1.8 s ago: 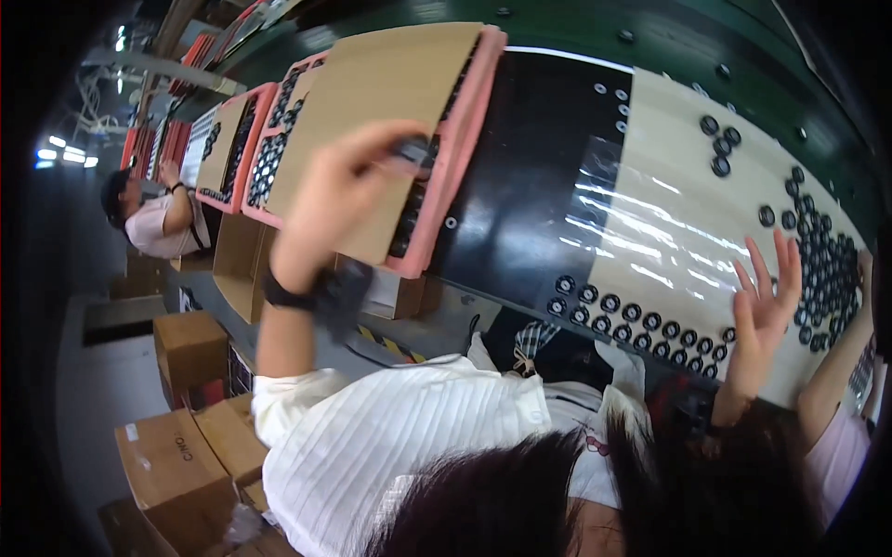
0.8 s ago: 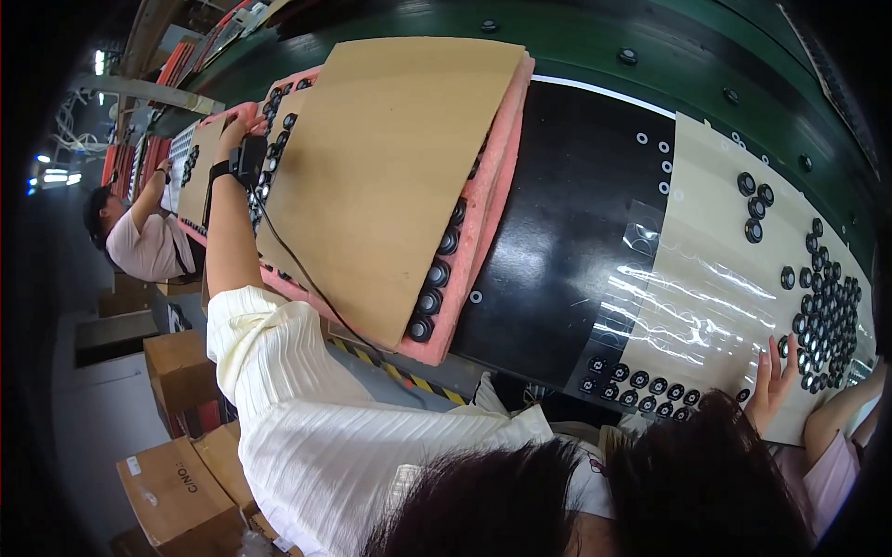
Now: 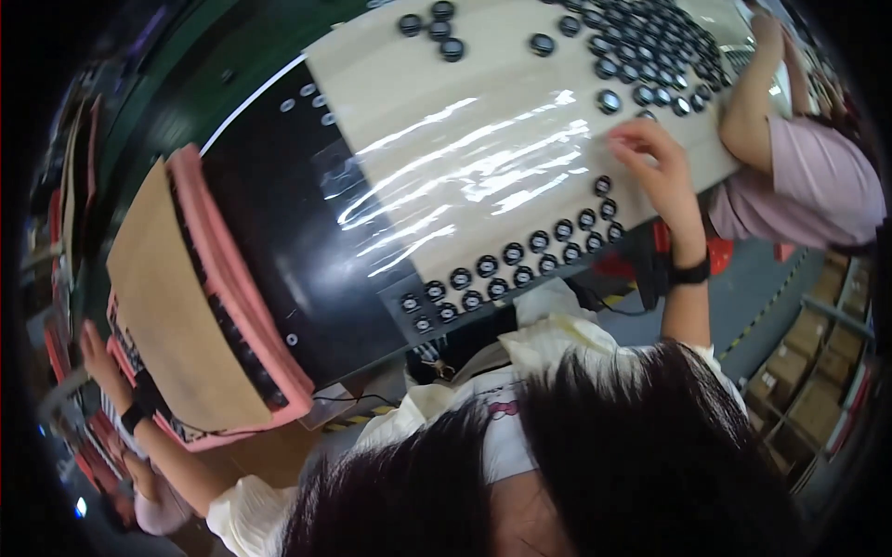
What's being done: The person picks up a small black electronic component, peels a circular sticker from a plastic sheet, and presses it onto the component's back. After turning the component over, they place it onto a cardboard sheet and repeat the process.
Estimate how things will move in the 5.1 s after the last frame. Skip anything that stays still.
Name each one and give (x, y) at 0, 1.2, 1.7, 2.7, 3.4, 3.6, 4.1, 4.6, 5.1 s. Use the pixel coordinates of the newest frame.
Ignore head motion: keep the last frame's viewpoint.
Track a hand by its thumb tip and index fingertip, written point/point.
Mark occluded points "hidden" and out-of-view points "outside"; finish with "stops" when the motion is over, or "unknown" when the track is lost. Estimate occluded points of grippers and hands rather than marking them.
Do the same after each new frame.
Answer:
round black component: (541, 45) (535, 58) (517, 186) (339, 305) (130, 322) (131, 323) hidden hidden hidden
round black logo sticker: hidden (641, 125) (553, 201) hidden hidden hidden hidden hidden hidden
left hand: (90, 325)/(87, 313) (550, 64)/(544, 48) (551, 228)/(503, 132) (334, 339)/(325, 285) (132, 330)/(127, 325) (130, 326)/(125, 320) (130, 336)/(128, 338) (137, 336)/(127, 326) (114, 380)/(104, 371)
right hand: (619, 149)/(613, 137) (650, 129)/(658, 129) (582, 184)/(586, 182) (502, 231)/(525, 60) (624, 124)/(640, 81) (620, 128)/(636, 85) (627, 133)/(640, 93) (645, 147)/(654, 107) (634, 168)/(634, 129)

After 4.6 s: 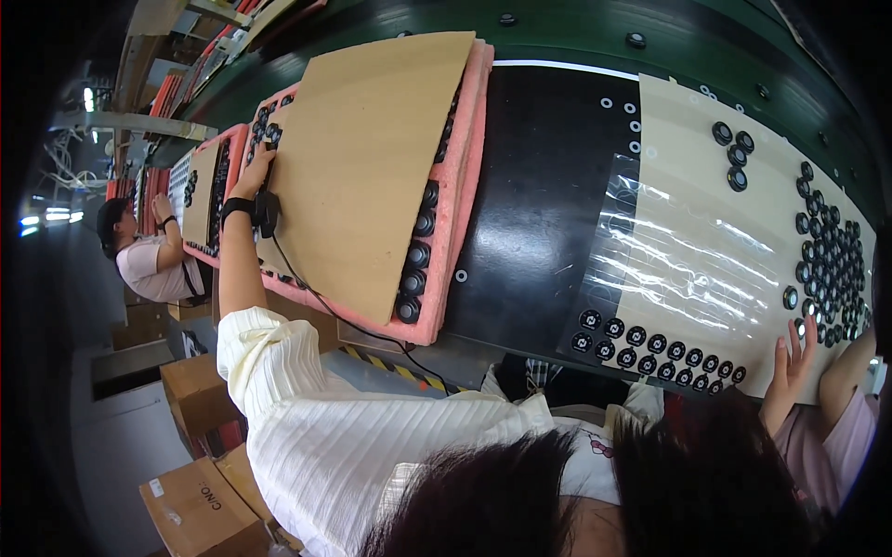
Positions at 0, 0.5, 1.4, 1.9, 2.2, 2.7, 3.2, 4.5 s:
clear plastic sticker sheet: (676, 285) (676, 285) (671, 314) (642, 303) (643, 293) (645, 299) (656, 281) (657, 260)
left hand: (268, 152)/(263, 136) (218, 167)/(214, 152) (541, 339)/(547, 314) (546, 340)/(539, 341) (558, 334)/(547, 334) (569, 314)/(553, 316) (594, 313)/(603, 289) (635, 366)/(666, 329)
right hand: (787, 343)/(809, 319) (772, 353)/(788, 325) (747, 410)/(746, 404) (712, 369)/(711, 358) (716, 358)/(717, 347) (722, 350)/(732, 335) (728, 352)/(758, 326) (717, 321)/(746, 317)

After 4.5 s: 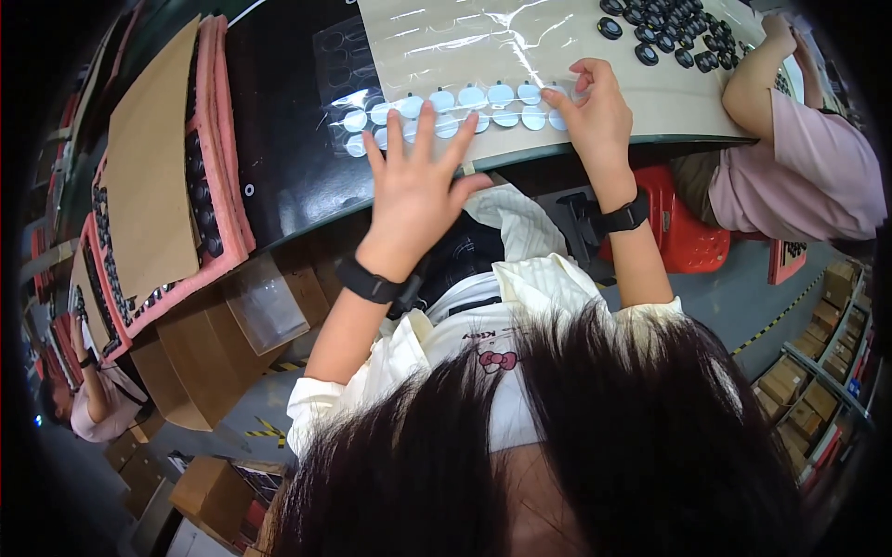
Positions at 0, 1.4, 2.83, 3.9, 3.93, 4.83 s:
clear plastic sticker sheet: (453, 86) (452, 80) (475, 60) (399, 159) (404, 165) (461, 121)
bunch of round black components: (648, 28) (648, 28) (648, 28) (633, 27) (632, 26) outside
left hand: (478, 183)/(473, 120) (365, 124)/(351, 135) (365, 183)/(335, 137) (279, 218)/(276, 190) (281, 223)/(278, 194) (349, 183)/(345, 151)
right hand: (543, 93)/(574, 73) (527, 156)/(506, 111) (605, 133)/(592, 104) (632, 72)/(647, 19) (627, 72)/(640, 17) outside

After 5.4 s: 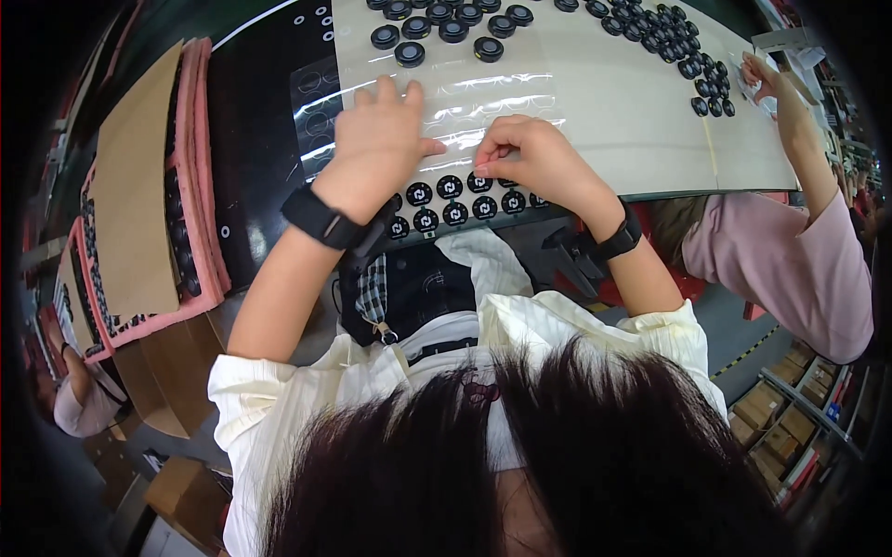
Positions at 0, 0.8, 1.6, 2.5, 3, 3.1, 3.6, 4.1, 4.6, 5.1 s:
round black component: (408, 53) (408, 53) (431, 67) (392, 90) (378, 88) (372, 93) (357, 86) (384, 130) (360, 120) (334, 109)
round black component: (385, 36) (385, 36) (385, 36) (385, 36) (385, 36) (385, 36) (385, 36) (385, 36) (385, 39) (398, 59)
round black logo sticker: hidden (507, 171) (540, 78) (399, 89) (382, 88) (376, 91) (360, 86) hidden hidden hidden
round black logo sticker: (479, 181) (467, 110) outside hidden hidden hidden outside (511, 11) (544, 101) (471, 64)
left hand: (431, 145)/(410, 93) (429, 138)/(406, 70) (435, 88)/(444, 51) (422, 117)/(376, 46) (406, 113)/(350, 47) (403, 114)/(342, 49) (403, 112)/(315, 49) (382, 156)/(373, 108) (396, 40)/(378, 25) (417, 87)/(409, 30)
right hand: (485, 170)/(486, 162) (512, 162)/(486, 120) (549, 71)/outside (410, 45)/outside (420, 77)/outside (419, 84)/outside (377, 124)/outside (489, 95)/(531, 17) (555, 106)/(570, 107) (491, 54)/(520, 67)

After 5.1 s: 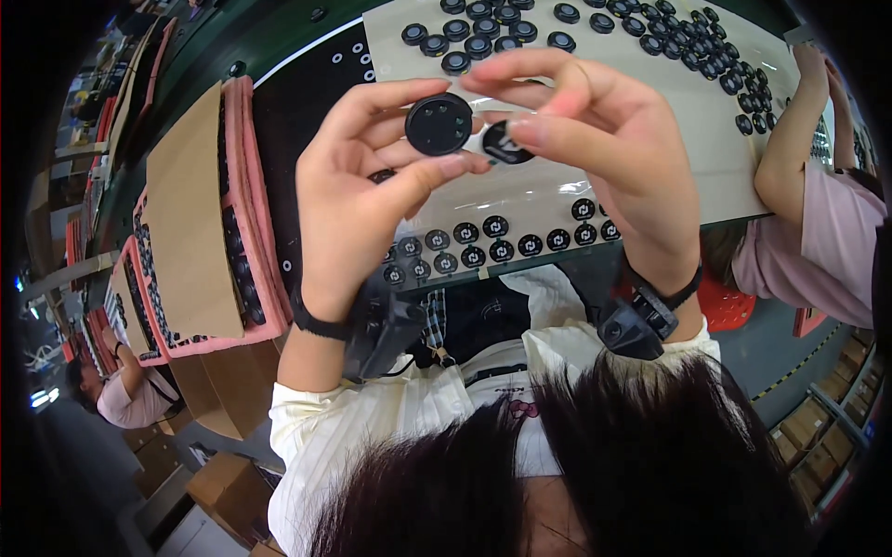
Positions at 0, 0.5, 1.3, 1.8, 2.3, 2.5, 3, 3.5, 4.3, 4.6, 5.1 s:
round black component: (382, 178) (369, 231) hidden hidden hidden hidden (140, 254) hidden hidden hidden hidden
round black component: (438, 124) (446, 175) (449, 249) (151, 244) (143, 219) (149, 216) hidden hidden hidden hidden hidden
round black logo sticker: (509, 142) (451, 175) hidden hidden hidden hidden hidden hidden hidden hidden hidden
round black logo sticker: hidden hidden hidden hidden hidden hidden hidden hidden (412, 239) (412, 239) (437, 201)
left hand: (460, 156)/(445, 92) (463, 203)/(418, 122) (446, 259)/(423, 201) (156, 246)/(154, 228) (148, 222)/(146, 218) (149, 218)/(148, 215) (133, 243)/(136, 235) (131, 249)/(133, 245) (109, 215)/(107, 207) (383, 181)/(370, 150) (424, 191)/(403, 154)
right hand: (527, 129)/(556, 141) (455, 135)/(469, 71) (459, 228)/(485, 65) (614, 137)/(630, 81) (657, 138)/(668, 109) (654, 131)/(664, 102) (663, 134)/(672, 108) (663, 140)/(671, 114) (504, 183)/(502, 175) (461, 231)/(466, 223) (471, 235)/(462, 218)

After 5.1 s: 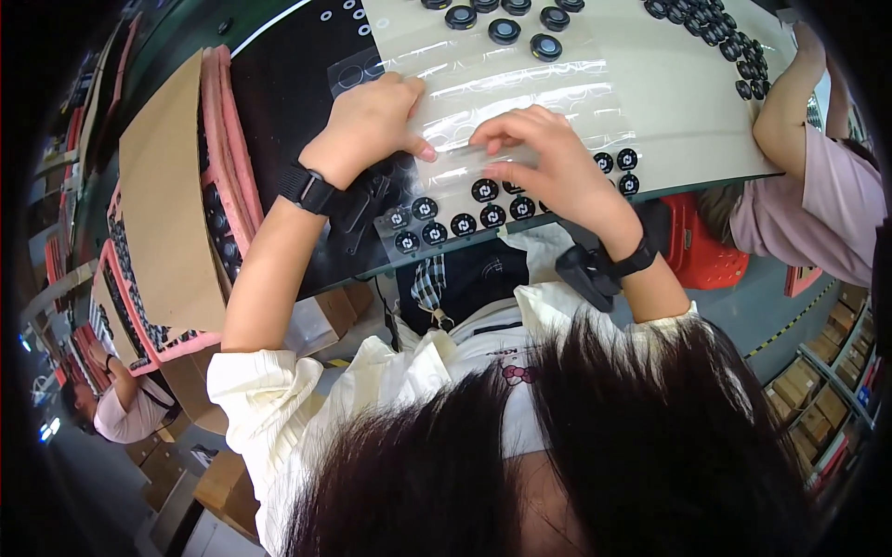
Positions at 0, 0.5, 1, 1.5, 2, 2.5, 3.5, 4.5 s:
round black component: (460, 17) (460, 17) (469, 28) (490, 56) (503, 73) (486, 76) hidden (450, 130)
round black component: (505, 31) (505, 31) (505, 31) (505, 31) hidden hidden (512, 36) (534, 103)
round black logo sticker: (485, 189) (491, 192) (596, 126) (615, 45) (500, 79) (500, 77) hidden hidden
round black logo sticker: (457, 150) (446, 142) (617, 43) hidden hidden hidden (636, 114) (583, 114)
left hand: (426, 150)/(403, 111) (425, 158)/(409, 110) (469, 44)/(456, 10) (492, 93)/(468, 23) (497, 106)/(448, 32) (487, 111)/(432, 35) (519, 39)/(526, 26) (511, 127)/(500, 41)
right hand: (485, 190)/(476, 172) (489, 185)/(459, 146) (599, 142)/(621, 61) (603, 96)/outside (549, 60)/outside (596, 83)/(626, 23) (629, 125)/(637, 119) (579, 119)/(582, 127)

